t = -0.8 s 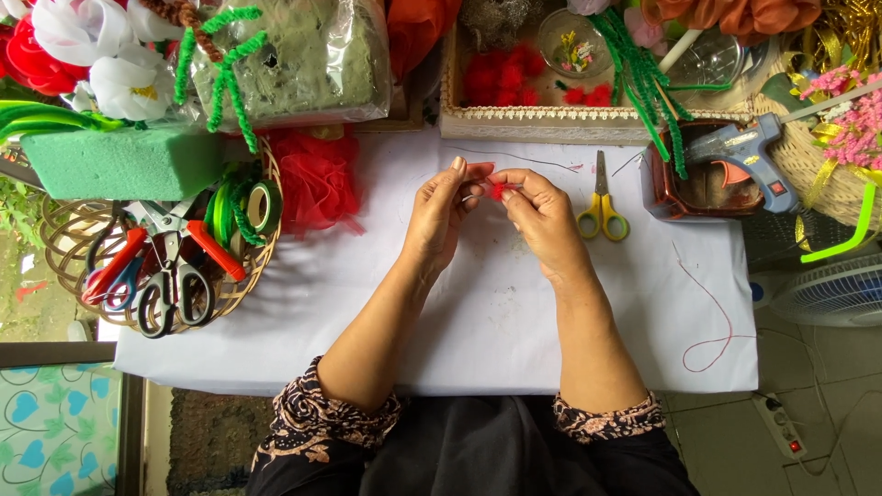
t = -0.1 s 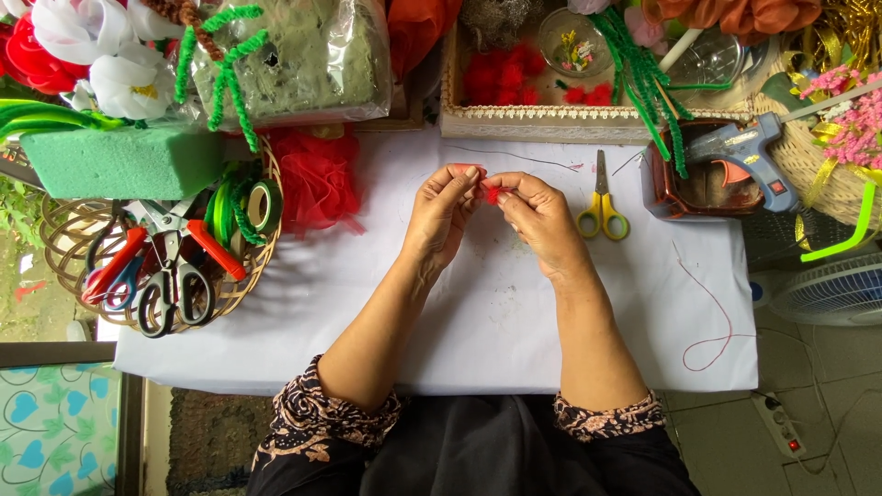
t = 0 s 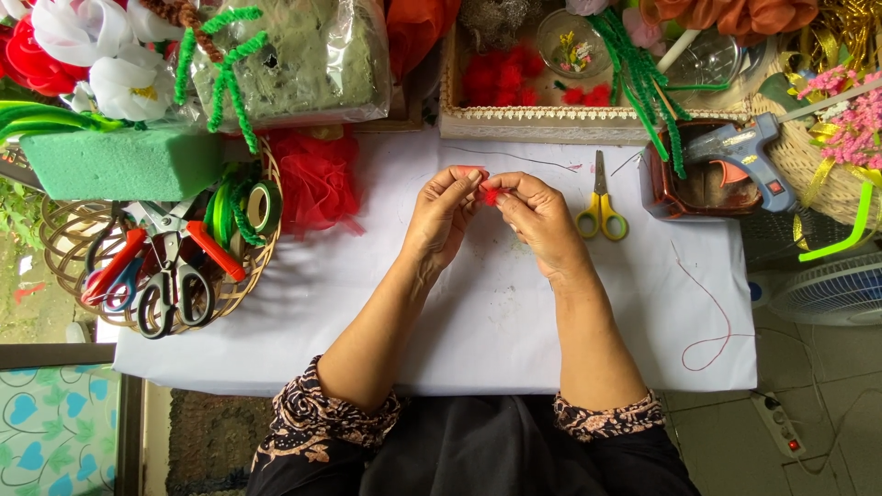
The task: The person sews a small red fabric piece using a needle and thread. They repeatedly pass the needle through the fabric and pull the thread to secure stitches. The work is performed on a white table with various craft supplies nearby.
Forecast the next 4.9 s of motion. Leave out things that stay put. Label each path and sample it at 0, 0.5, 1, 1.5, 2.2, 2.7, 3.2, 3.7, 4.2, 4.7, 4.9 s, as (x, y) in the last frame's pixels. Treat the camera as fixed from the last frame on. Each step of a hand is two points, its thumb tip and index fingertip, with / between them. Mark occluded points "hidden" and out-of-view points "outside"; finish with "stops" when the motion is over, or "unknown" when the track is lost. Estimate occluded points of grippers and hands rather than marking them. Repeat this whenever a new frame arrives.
left hand: (477, 170)/(480, 175) (475, 166)/(477, 168) (490, 175)/(482, 181) (494, 179)/(496, 174) (473, 171)/(483, 164) (479, 171)/(478, 164) (476, 170)/(473, 165) (473, 173)/(471, 170) (484, 176)/(478, 172) (484, 176)/(479, 173) (476, 171)/(472, 171)

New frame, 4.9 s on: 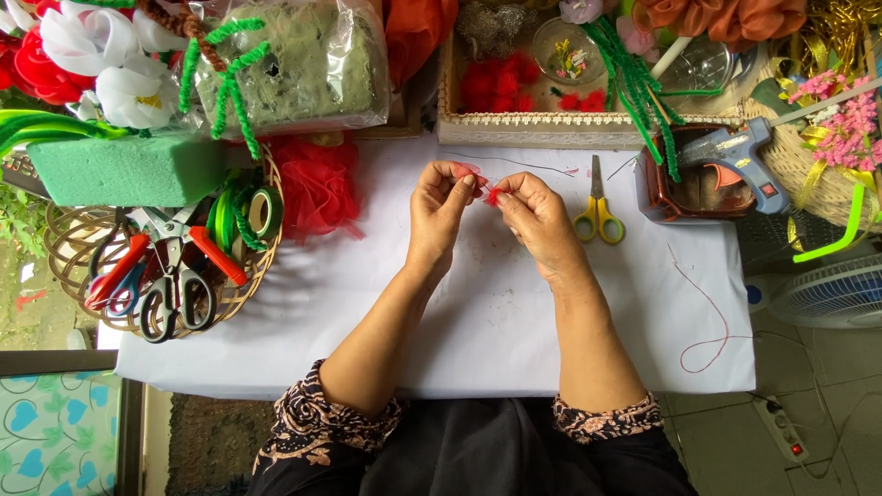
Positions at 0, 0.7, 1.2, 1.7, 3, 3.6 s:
left hand: (474, 175)/(470, 175) (484, 184)/(474, 168) (474, 178)/(462, 156) (483, 183)/(473, 166) (460, 166)/(478, 188) (469, 172)/(478, 175)
right hand: (498, 195)/(493, 191) (494, 196)/(490, 189) (500, 195)/(494, 189) (496, 192)/(485, 179) (514, 187)/(499, 176) (499, 199)/(484, 190)

